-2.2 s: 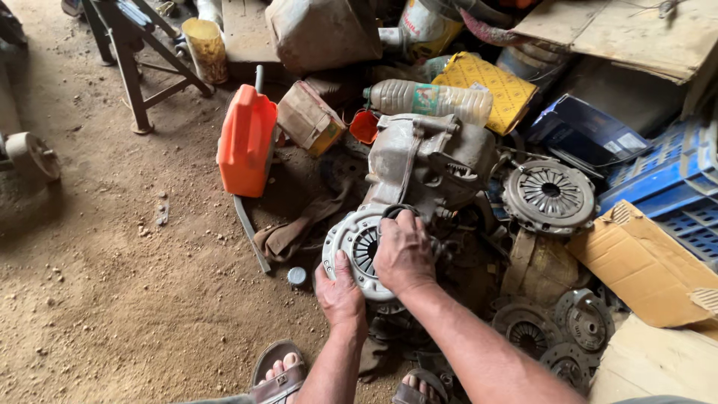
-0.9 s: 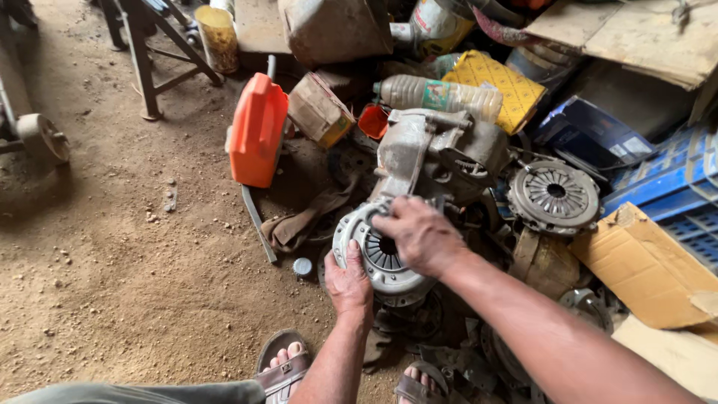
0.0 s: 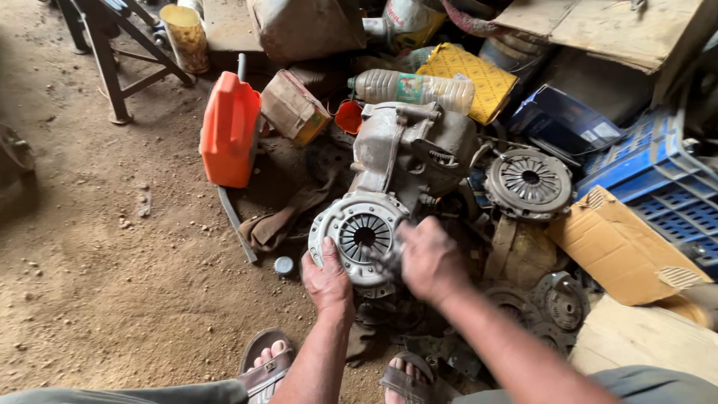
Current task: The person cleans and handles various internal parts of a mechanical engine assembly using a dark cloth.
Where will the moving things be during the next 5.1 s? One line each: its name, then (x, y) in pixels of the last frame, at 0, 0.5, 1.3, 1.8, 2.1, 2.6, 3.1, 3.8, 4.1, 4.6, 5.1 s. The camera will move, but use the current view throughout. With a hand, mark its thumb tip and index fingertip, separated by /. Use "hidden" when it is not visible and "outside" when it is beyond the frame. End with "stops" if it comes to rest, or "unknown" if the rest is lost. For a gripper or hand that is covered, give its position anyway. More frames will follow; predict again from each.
silver clutch pressure plate: (361, 239) (361, 239) (359, 238) (390, 237) (391, 244) (394, 244) (390, 243) (384, 248) (387, 248) stops
dark striped cloth: (389, 256) (406, 230) (413, 258) (446, 226) (439, 229) (430, 200) (397, 204) (370, 214) (367, 216) (364, 217) (354, 212)
left hand: (327, 237)/(326, 241) (329, 238)/(323, 241) (327, 238)/(307, 232) (347, 229)/(342, 235) (351, 220)/(330, 233) (365, 229)/(344, 219) (365, 233)/(345, 223) (348, 233)/(342, 228) (347, 230)/(346, 230) (345, 232)/(337, 219) (344, 229)/(344, 219)
right hand: (406, 245)/(400, 230) (407, 244)/(400, 237) (394, 256)/(414, 248) (437, 232)/(436, 223) (433, 234)/(430, 226) (444, 210)/(444, 199) (378, 228)/(384, 212) (383, 233)/(383, 215) (380, 236)/(380, 211) (367, 253)/(376, 216) (362, 241)/(371, 207)

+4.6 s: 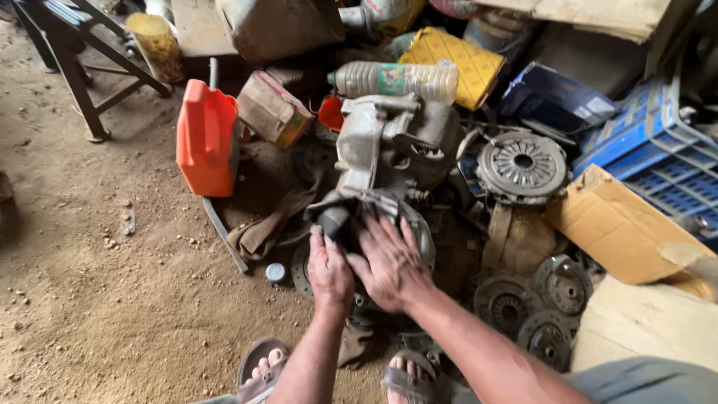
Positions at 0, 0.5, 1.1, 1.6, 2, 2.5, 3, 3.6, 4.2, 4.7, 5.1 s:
silver clutch pressure plate: (379, 245) (374, 244) (376, 245) (378, 245) (381, 239) (376, 234) (365, 236) (373, 236) stops
dark striped cloth: (346, 218) (335, 214) (341, 213) (333, 216) (337, 233) (333, 234) (332, 245) (325, 234) (391, 224) (380, 206) (404, 206)
left hand: (327, 235)/(319, 221) (325, 233)/(326, 221) (322, 234)/(332, 224) (318, 236)/(320, 224) (325, 232)/(335, 227) (319, 233)/(325, 216) (317, 235)/(319, 223) (316, 242)/(322, 232) (312, 230)/(328, 222) (315, 232)/(319, 225) (310, 234)/(318, 228)
right hand: (351, 255)/(357, 216) (345, 243)/(353, 207) (328, 235)/(349, 195) (323, 252)/(343, 201) (349, 316)/(361, 259) (358, 322)/(360, 258) (377, 341)/(360, 269) (338, 292)/(342, 226) (380, 273)/(408, 229) (334, 262)/(349, 204) (403, 233)/(408, 215)

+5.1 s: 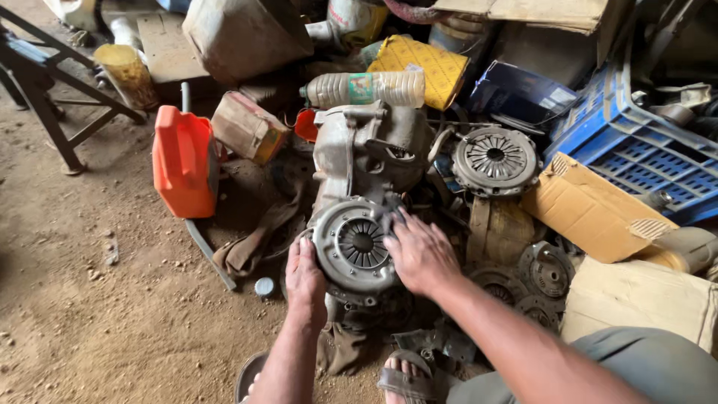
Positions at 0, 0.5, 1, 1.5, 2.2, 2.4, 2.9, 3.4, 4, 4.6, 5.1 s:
silver clutch pressure plate: (360, 246) (364, 253) (357, 250) (368, 252) (364, 261) (374, 259) (367, 265) (373, 287) (360, 244) (335, 259) (338, 260)
dark striped cloth: (389, 211) (386, 274) (390, 220) (342, 202) (416, 250) (424, 230) (407, 208) (415, 270) (406, 207) (370, 224) (341, 202)
left hand: (300, 246)/(308, 238) (315, 241)/(318, 240) (332, 233)/(302, 223) (322, 235)/(308, 220) (328, 238)/(325, 241) (330, 236)/(319, 247) (341, 226)/(312, 214) (360, 252)/(349, 253) (335, 219)/(326, 216) (316, 242)/(290, 261) (315, 243)/(294, 260)
right hand: (390, 237)/(395, 219) (375, 287)/(377, 294) (363, 268)/(387, 228) (321, 244)/(323, 206) (406, 253)/(408, 240) (417, 241)/(411, 220) (410, 223)/(412, 206) (405, 263)/(409, 269) (413, 217)/(411, 203) (368, 226)/(368, 215) (349, 212)/(344, 209)

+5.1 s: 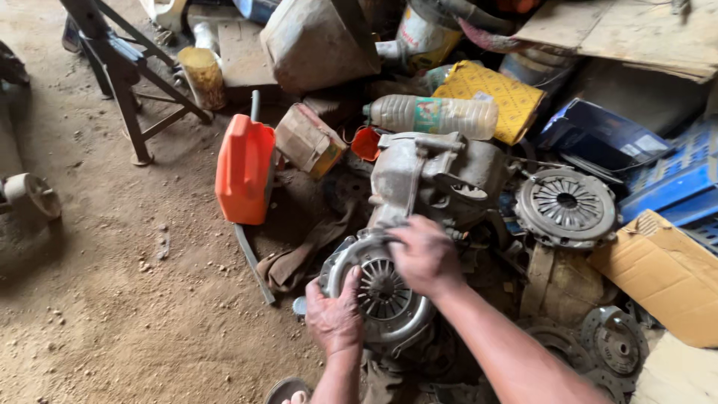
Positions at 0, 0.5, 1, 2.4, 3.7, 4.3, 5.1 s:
silver clutch pressure plate: (378, 290) (382, 293) (386, 289) (379, 296) (431, 352) stops
dark striped cloth: (390, 229) (371, 229) (398, 225) (431, 279) (399, 277) (401, 278) (420, 293)
left hand: (358, 270)/(332, 282) (357, 272)/(326, 290) (358, 271)/(325, 283) (347, 273)/(331, 299) (364, 255)/(378, 251) (348, 254)/(361, 251) (374, 247)/(383, 248)
right hand: (398, 242)/(392, 236) (357, 242)/(360, 239) (364, 242)/(367, 240) (429, 303)/(428, 281) (459, 269)/(444, 255) (468, 255)/(468, 244) (458, 256)/(434, 265)

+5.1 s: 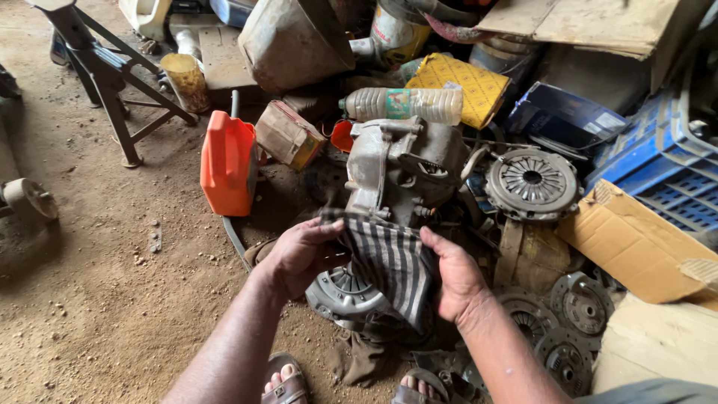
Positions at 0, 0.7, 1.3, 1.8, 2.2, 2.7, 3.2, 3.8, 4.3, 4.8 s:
silver clutch pressure plate: (348, 282) (348, 282) (346, 267) (349, 262) (347, 262) (349, 246) (350, 271) (344, 270) (357, 261) (371, 240)
dark striped cloth: (388, 265) (370, 248) (465, 221) (408, 293) (408, 293) (407, 281) (409, 283) (382, 253) (423, 239) (451, 236)
left hand: (343, 225)/(353, 226) (337, 194)/(351, 201) (293, 221)/(284, 229) (304, 237)/(308, 247) (308, 241)/(306, 249) (329, 211)/(310, 213) (298, 228)/(302, 219) (311, 250)/(303, 245) (321, 229)/(317, 221) (331, 220)/(337, 222)
right hand: (422, 229)/(400, 239) (440, 211)/(401, 227) (531, 178)/(494, 162) (408, 260)/(403, 257) (406, 263)/(400, 261) (409, 249)/(412, 248) (414, 256)/(410, 252) (384, 268)/(393, 245) (422, 249)/(421, 246) (455, 238)/(474, 238)

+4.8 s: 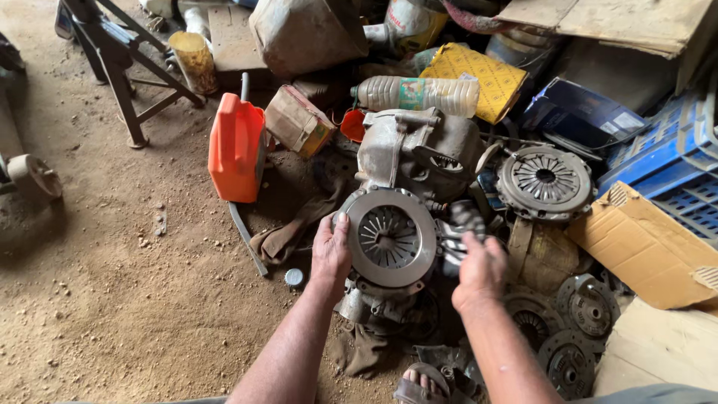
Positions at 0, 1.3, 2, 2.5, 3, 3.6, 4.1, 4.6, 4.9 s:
silver clutch pressure plate: (387, 239) (382, 244) (390, 240) (383, 249) (385, 254) (383, 243) (385, 240) stops
dark striped cloth: (460, 236) (485, 226) (422, 203) (379, 217) (388, 229) (402, 207) (398, 264) (359, 250) (340, 226)
left hand: (341, 216)/(346, 218) (349, 224)/(336, 227) (337, 220)/(343, 213) (334, 237)/(335, 223) (315, 223)/(347, 227) (339, 228)/(340, 220) (340, 228)/(336, 223) (310, 224)/(355, 225) (308, 226)/(346, 220)
right hand: (465, 238)/(483, 239) (528, 204)/(527, 192) (394, 228)/(417, 206) (334, 273)/(348, 212) (329, 302)/(347, 236) (384, 253)/(414, 205) (360, 340)/(386, 271) (334, 334)/(350, 260) (333, 267)/(346, 207)

